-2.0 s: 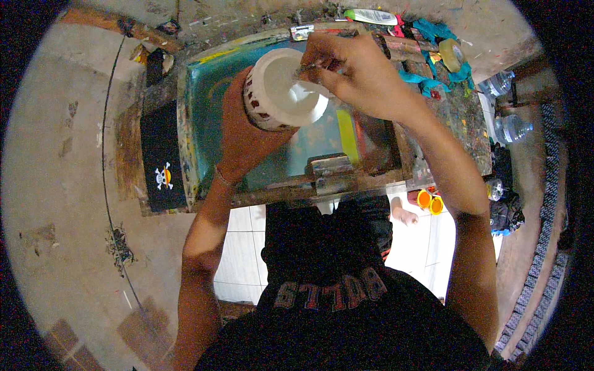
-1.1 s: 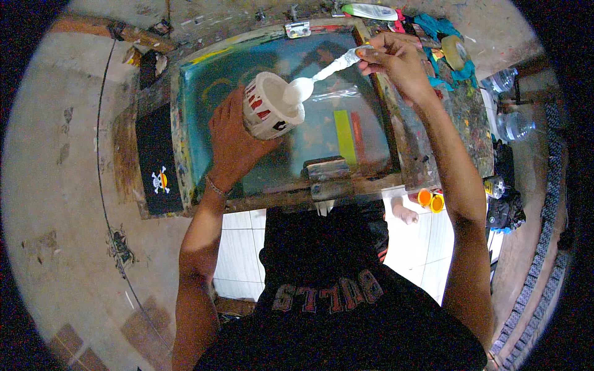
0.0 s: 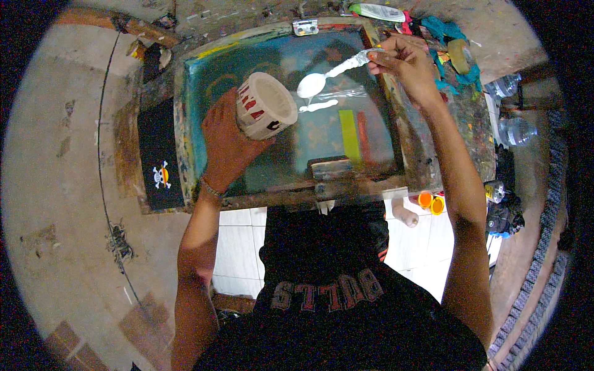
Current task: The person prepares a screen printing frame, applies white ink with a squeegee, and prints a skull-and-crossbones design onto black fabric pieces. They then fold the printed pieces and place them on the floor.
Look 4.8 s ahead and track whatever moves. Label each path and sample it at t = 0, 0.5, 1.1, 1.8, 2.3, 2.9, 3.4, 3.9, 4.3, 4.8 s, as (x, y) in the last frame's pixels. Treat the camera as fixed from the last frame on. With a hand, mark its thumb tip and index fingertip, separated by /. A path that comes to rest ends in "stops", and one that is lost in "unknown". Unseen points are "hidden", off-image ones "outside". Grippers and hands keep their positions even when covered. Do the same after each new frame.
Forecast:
white ink tub: (265, 106) (265, 107) (272, 105) (277, 98) (275, 82) (406, 22) (429, 29) stops
plastic spoon: (336, 70) (335, 69) (363, 69) (315, 62) (265, 47) outside (430, 14) stops
small squeegee: (331, 172) (331, 172) (331, 172) (331, 172) (331, 172) (331, 172) (331, 171) (330, 171) (330, 153) (391, 125)
wooden screen printing frame: (291, 119) (291, 119) (291, 119) (291, 119) (291, 119) (291, 119) (291, 119) (284, 105) (290, 102) (287, 100)
left hand: (277, 134)/(247, 89) (277, 135)/(244, 88) (283, 132)/(251, 87) (285, 127)/(256, 84) (286, 116)/(262, 80) (399, 46)/(373, 7) (411, 55)/(389, 15) (285, 203)/(275, 185) (288, 194)/(279, 177) (286, 196)/(277, 177)
right hand: (372, 53)/(372, 52) (374, 51)/(374, 51) (405, 64)/(407, 60) (331, 53)/(330, 50) (344, 26)/(333, 4) (478, 160)/(474, 155) (470, 170)/(469, 162) (334, 208)/(329, 176) (336, 164)/(335, 145) (400, 143)/(409, 117)

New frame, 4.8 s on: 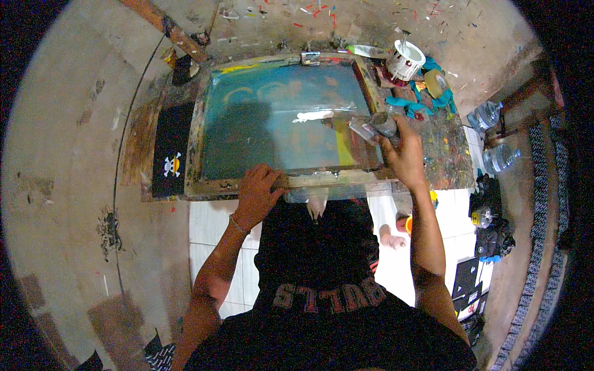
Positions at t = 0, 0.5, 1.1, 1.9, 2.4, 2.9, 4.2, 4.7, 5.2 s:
small squeegee: (373, 127) (363, 128) (315, 106) (314, 108) (317, 132) (321, 173) hidden hidden hidden
wooden screen printing frame: (290, 121) (287, 122) (288, 127) (288, 129) (291, 129) (293, 126) (260, 55) (269, 41) (277, 30)
left hand: (284, 191)/(278, 173) (284, 191)/(278, 175) (287, 197)/(281, 180) (288, 198)/(282, 180) (288, 197)/(281, 179) (283, 193)/(278, 177) (267, 162)/(264, 156) (157, 171)/(149, 175) (164, 185)/(155, 188)
right hand: (380, 138)/(386, 117) (373, 140)/(375, 120) (324, 110)/(319, 98) (317, 119)/(317, 101) (326, 143)/(324, 133) (327, 182)/(324, 166) outside/(328, 1) unknown

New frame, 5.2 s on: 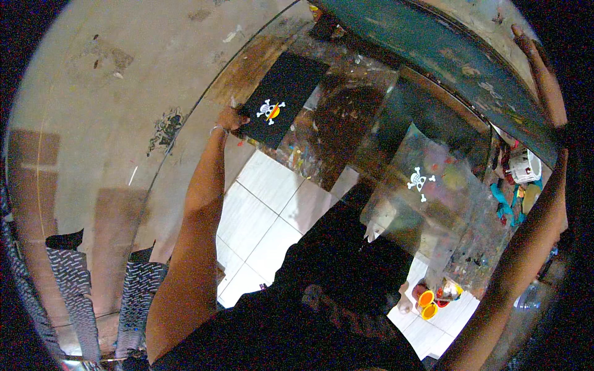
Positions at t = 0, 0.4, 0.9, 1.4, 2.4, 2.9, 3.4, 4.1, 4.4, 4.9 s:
wooden screen printing frame: (445, 54) (443, 50) (437, 43) (447, 62) (470, 88) (473, 84) (478, 87) stops
black fabric with skull print: (282, 99) (280, 100) (285, 102) (353, 137) (423, 161) stops
left hand: (245, 120)/(235, 117) (239, 113)/(233, 116) (246, 119)/(248, 111) (300, 151)/(306, 141) (374, 189)/(378, 168) (374, 189)/(382, 174) (386, 223)/(400, 214) (358, 188)/(360, 180) (371, 163)/(376, 146) (376, 168)/(387, 145)
right hand: (515, 34)/(536, 78) (519, 43)/(524, 40) (522, 43)/(525, 41) (514, 33)/(533, 78) (515, 40)/(535, 76) (516, 37)/(535, 81) (515, 45)/(531, 85) (515, 47)/(532, 94) (513, 44)/(531, 91) (515, 47)/(533, 83)

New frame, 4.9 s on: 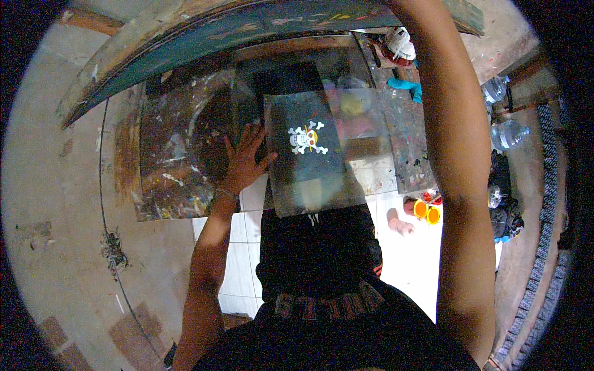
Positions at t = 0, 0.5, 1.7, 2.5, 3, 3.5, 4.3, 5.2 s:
wooden screen printing frame: (246, 28) (249, 28) (234, 41) hidden hidden hidden (281, 131) (282, 127)
black fabric with skull print: (299, 122) (302, 124) (306, 125) (306, 124) (306, 125) (308, 132) stops
left hand: (271, 155)/(265, 130) (275, 157)/(267, 129) (278, 154)/(271, 125) (281, 173)/(274, 139) (279, 171)/(272, 141) (276, 157)/(270, 142) (257, 201)/(247, 187) (265, 209)/(255, 195)

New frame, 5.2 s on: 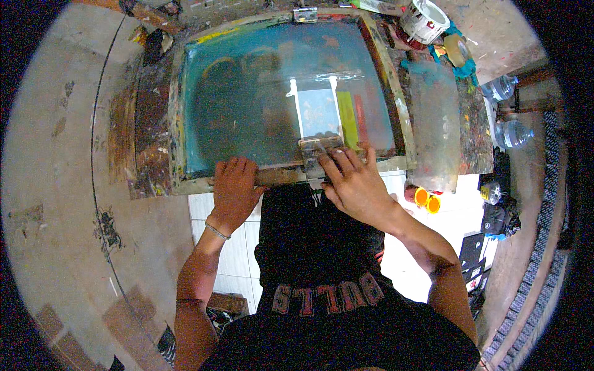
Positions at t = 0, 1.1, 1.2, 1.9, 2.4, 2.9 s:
small squeegee: (320, 154) (316, 144) (316, 137) (315, 129) (312, 107) (306, 66)
wooden screen printing frame: (288, 100) (284, 99) (284, 97) (282, 108) (255, 70) (257, 79)
left hand: (266, 186)/(256, 172) (267, 185)/(257, 167) (266, 185)/(257, 167) (266, 186)/(250, 162) (209, 108)/(196, 81) (204, 119)/(191, 92)
right hand: (327, 184)/(325, 156) (331, 157)/(324, 134) (328, 150)/(322, 122) (331, 138)/(323, 115) (275, 34)/(351, 19) (288, 93)/(349, 61)

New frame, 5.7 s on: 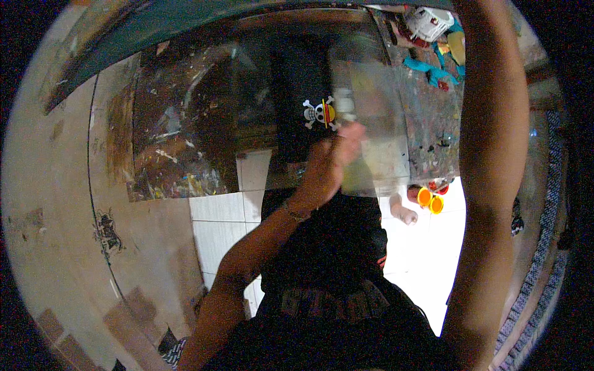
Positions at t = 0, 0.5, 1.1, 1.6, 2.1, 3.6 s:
small squeegee: hidden (320, 153) (320, 152) (319, 152) (318, 153) (310, 69)
wooden screen printing frame: (204, 17) (289, 100) (287, 98) (287, 99) (287, 99) (282, 98)
clear film with skull print: (364, 121) (445, 119) stops
left hand: (338, 152)/(340, 123) (259, 188)/(243, 166) (267, 192)/(254, 174) (270, 191)/(254, 177) (267, 192)/(255, 175) (271, 191)/(258, 175)

